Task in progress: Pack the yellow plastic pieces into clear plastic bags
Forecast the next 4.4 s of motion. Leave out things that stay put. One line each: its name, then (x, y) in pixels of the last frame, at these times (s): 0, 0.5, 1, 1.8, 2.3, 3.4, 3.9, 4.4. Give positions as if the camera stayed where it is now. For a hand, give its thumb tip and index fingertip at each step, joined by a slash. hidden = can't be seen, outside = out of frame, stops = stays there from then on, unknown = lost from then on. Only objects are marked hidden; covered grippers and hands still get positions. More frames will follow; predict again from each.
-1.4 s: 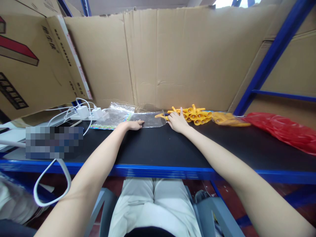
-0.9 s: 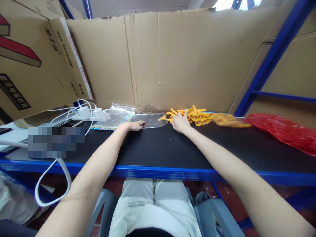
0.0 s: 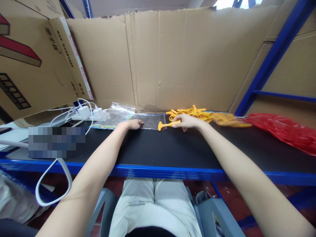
clear plastic bag: (147, 122) (148, 122) (148, 122) (148, 122) (149, 122) (160, 123) (163, 126) (163, 126)
yellow plastic horn-shaped piece: (169, 124) (169, 127) (171, 123) (161, 127) (162, 127) (154, 124) (152, 125) (152, 126)
left hand: (138, 127)/(144, 125) (138, 127)/(144, 126) (138, 127)/(143, 125) (139, 124)/(143, 118) (133, 121)/(133, 117) (143, 123)/(146, 118) (146, 122)/(149, 120) (141, 125)/(144, 122)
right hand: (173, 127)/(174, 125) (173, 132)/(173, 129) (176, 127)/(178, 127) (169, 131)/(167, 124) (169, 131)/(169, 127) (163, 128)/(161, 125) (164, 129)/(161, 125) (164, 131)/(160, 127)

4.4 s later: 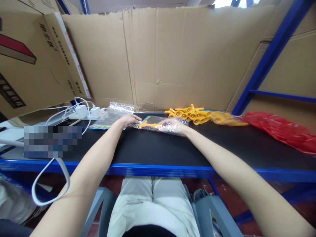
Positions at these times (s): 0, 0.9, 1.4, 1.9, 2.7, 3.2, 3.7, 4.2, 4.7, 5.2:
clear plastic bag: (161, 125) (160, 124) (159, 125) (157, 125) (152, 123) stops
yellow plastic horn-shaped piece: (150, 125) (149, 126) (148, 126) (145, 127) (141, 126) stops
yellow plastic horn-shaped piece: hidden hidden hidden hidden hidden (179, 112) (178, 107) (180, 112) (174, 117) (162, 124)
left hand: (139, 124)/(142, 121) (138, 123)/(140, 122) (137, 124)/(139, 124) (143, 122)/(144, 122) (136, 122)/(135, 121) stops
right hand: (161, 130)/(158, 126) (160, 130)/(158, 125) (158, 130)/(156, 127) (160, 129)/(156, 126) (173, 120)/(168, 114) (176, 115)/(178, 112) (180, 110)/(181, 104) (183, 109)/(182, 106) (180, 113)/(178, 110) (167, 127)/(168, 126)

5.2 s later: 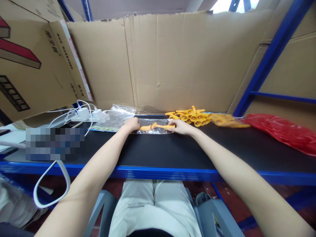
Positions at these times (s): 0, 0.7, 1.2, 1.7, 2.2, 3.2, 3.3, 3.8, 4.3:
clear plastic bag: (154, 126) (158, 129) (159, 129) (159, 129) (158, 128) (159, 132) (159, 131) (157, 129) (157, 128)
yellow plastic horn-shaped piece: (163, 126) (157, 129) (157, 125) (156, 125) (152, 123) (155, 126) (154, 125) (153, 124) (152, 123)
left hand: (140, 124)/(138, 123) (146, 120)/(146, 122) (147, 120)/(148, 122) (144, 123)/(145, 123) (144, 122)/(144, 123) (145, 124)/(145, 125) stops
right hand: (168, 129)/(169, 128) (166, 134)/(159, 130) (162, 131)/(159, 124) (166, 130)/(166, 131) (163, 128)/(162, 122) (157, 136)/(155, 134) (158, 135)/(156, 134) (163, 127)/(161, 129) (169, 124)/(165, 126)

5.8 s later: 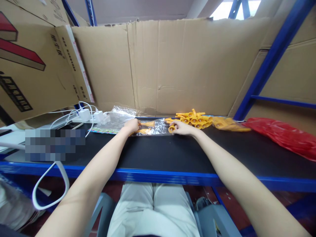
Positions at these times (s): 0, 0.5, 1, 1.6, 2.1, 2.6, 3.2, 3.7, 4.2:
yellow plastic horn-shaped piece: (174, 129) (178, 131) (179, 132) (186, 132) (172, 130) (171, 130) (172, 130) (171, 127) (164, 126)
left hand: (138, 127)/(140, 125) (139, 128)/(140, 125) (139, 127)/(140, 125) (138, 127)/(140, 125) (139, 127)/(140, 125) (139, 127)/(141, 125) (142, 127)/(146, 124) (143, 128)/(147, 126) unknown
right hand: (173, 132)/(170, 127) (179, 135)/(174, 130) (177, 132)/(178, 133) (190, 134)/(189, 133) (175, 131)/(177, 131) (178, 132)/(178, 133) (178, 133)/(177, 133) (176, 130)/(176, 131) (172, 129)/(170, 128)

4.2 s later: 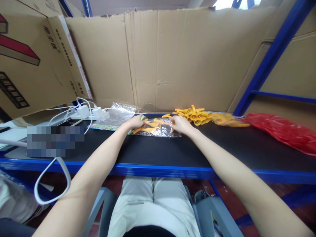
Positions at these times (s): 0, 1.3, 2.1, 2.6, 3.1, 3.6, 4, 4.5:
yellow plastic horn-shaped piece: (163, 122) (156, 123) (154, 123) (155, 122) (155, 122) (155, 122) (150, 121) (149, 121)
right hand: (172, 125)/(170, 124) (168, 126)/(163, 120) (164, 129)/(159, 127) (163, 129)/(160, 127) (160, 133)/(156, 131) (177, 118)/(171, 118) (175, 123)/(174, 120) (177, 128)/(170, 121)

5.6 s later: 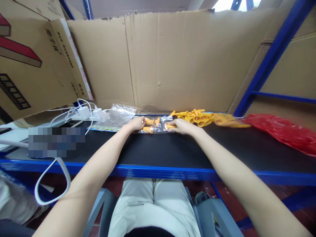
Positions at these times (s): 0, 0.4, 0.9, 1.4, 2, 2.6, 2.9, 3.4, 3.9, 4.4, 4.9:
yellow plastic horn-shaped piece: (173, 125) (168, 124) (166, 129) (162, 130) (156, 131) (154, 128) (151, 126) stops
yellow plastic horn-shaped piece: hidden hidden hidden hidden hidden hidden (180, 118) (180, 118) (179, 119) (179, 119) (184, 112)
left hand: (145, 123)/(145, 123) (149, 124)/(149, 125) (144, 119)/(144, 120) (144, 118)/(141, 123) (147, 118)/(143, 124) (145, 118)/(142, 122) (141, 118)/(138, 122) stops

